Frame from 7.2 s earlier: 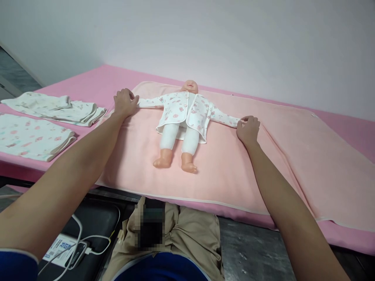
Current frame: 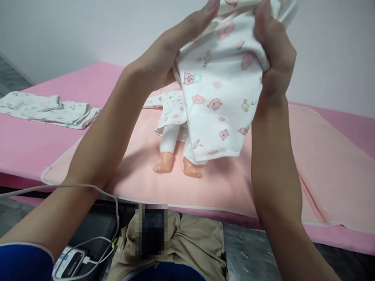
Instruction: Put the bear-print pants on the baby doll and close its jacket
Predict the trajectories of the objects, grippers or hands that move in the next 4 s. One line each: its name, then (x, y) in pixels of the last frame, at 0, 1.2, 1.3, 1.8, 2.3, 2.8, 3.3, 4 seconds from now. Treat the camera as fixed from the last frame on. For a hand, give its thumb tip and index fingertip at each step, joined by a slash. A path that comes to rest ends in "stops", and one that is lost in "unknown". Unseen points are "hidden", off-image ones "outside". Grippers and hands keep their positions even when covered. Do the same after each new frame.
white bear-print baby pants: (221, 82) (210, 72) (206, 74) (205, 77) (209, 77) (187, 111) (170, 171) (183, 146)
left hand: (219, 9)/(228, 52) (202, 34)/(212, 44) (204, 29)/(220, 47) (201, 32)/(173, 63) (202, 44)/(192, 58) (175, 109)/(178, 96) (166, 168)/(165, 159) (172, 152)/(172, 136)
right hand: outside/(217, 25) (223, 34)/(203, 33) (208, 59)/(196, 61) (224, 31)/(204, 69) (223, 32)/(215, 40) (191, 107)/(194, 109) (171, 169)/(171, 160) (190, 134)/(191, 130)

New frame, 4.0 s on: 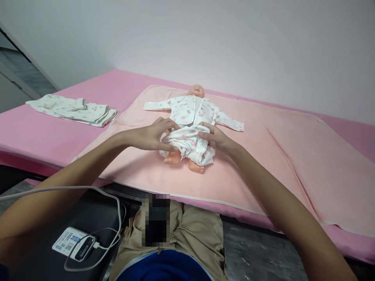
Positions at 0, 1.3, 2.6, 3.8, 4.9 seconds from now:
left hand: (179, 148)/(179, 135) (197, 124)/(196, 131) (193, 129)/(194, 133) (190, 131)/(195, 132) (187, 138)/(195, 136)
right hand: (196, 134)/(197, 131) (206, 123)/(198, 125) (194, 132)/(190, 133) (192, 124)/(189, 131) (195, 124)/(186, 130)

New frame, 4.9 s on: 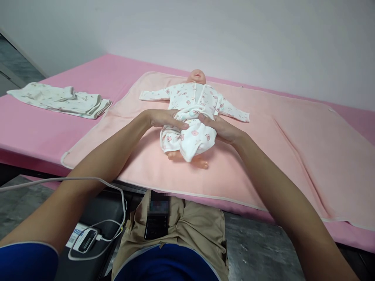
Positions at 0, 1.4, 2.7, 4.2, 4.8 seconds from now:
white bear-print baby pants: (189, 134) (187, 131) (192, 140) (202, 149) (199, 137)
baby doll: (193, 108) (193, 108) (193, 108) (190, 122) (191, 116)
left hand: (188, 130)/(197, 128) (183, 132)/(185, 132) (193, 139)/(194, 130) (200, 146)/(207, 140) (193, 143)/(203, 132)
right hand: (197, 115)/(187, 121) (202, 126)/(192, 129) unknown

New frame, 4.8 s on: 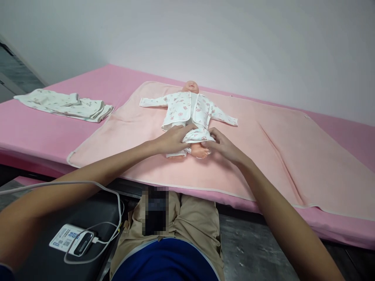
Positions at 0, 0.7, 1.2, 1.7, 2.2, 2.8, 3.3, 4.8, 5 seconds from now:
white bear-print baby pants: (193, 137) (194, 141) (187, 143) (187, 144) (188, 145) (187, 145) (183, 139) (183, 148) (183, 148)
baby doll: (187, 119) (188, 117) (188, 117) (188, 117) (188, 117) (188, 117) (187, 112) stops
left hand: (188, 143)/(197, 133) (194, 155)/(196, 132) (196, 125)/(195, 135) (192, 125)/(188, 132) (196, 121)/(186, 129) (177, 122)/(171, 129) (170, 113)/(162, 119) (158, 91)/(156, 98) (146, 104)/(140, 108)
right hand: (204, 140)/(205, 139) (193, 128)/(196, 130) (197, 124)/(195, 122) (195, 120)/(195, 125) (190, 127)/(198, 135) (199, 124)/(200, 134) (199, 116)/(206, 127) (208, 110)/(213, 115) (227, 127)/(229, 133)

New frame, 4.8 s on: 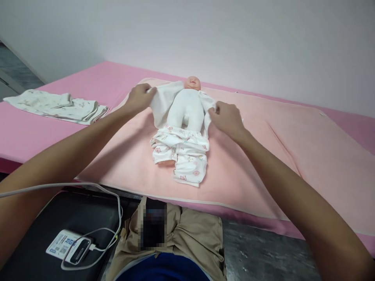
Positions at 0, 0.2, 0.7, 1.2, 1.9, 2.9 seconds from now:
white bear-print baby pants: (182, 153) (182, 153) (182, 153) (182, 153) (182, 153) (183, 138)
white printed baby jacket: (185, 104) (186, 110) (187, 112) (187, 112) (187, 104) (187, 104)
left hand: (154, 89)/(152, 96) (142, 103)/(136, 108) unknown
right hand: (211, 110)/(216, 116) (232, 128)/(235, 135) (213, 99)/(218, 103) (217, 94)/(219, 95) (183, 144)/(197, 137) (198, 102)/(206, 111)

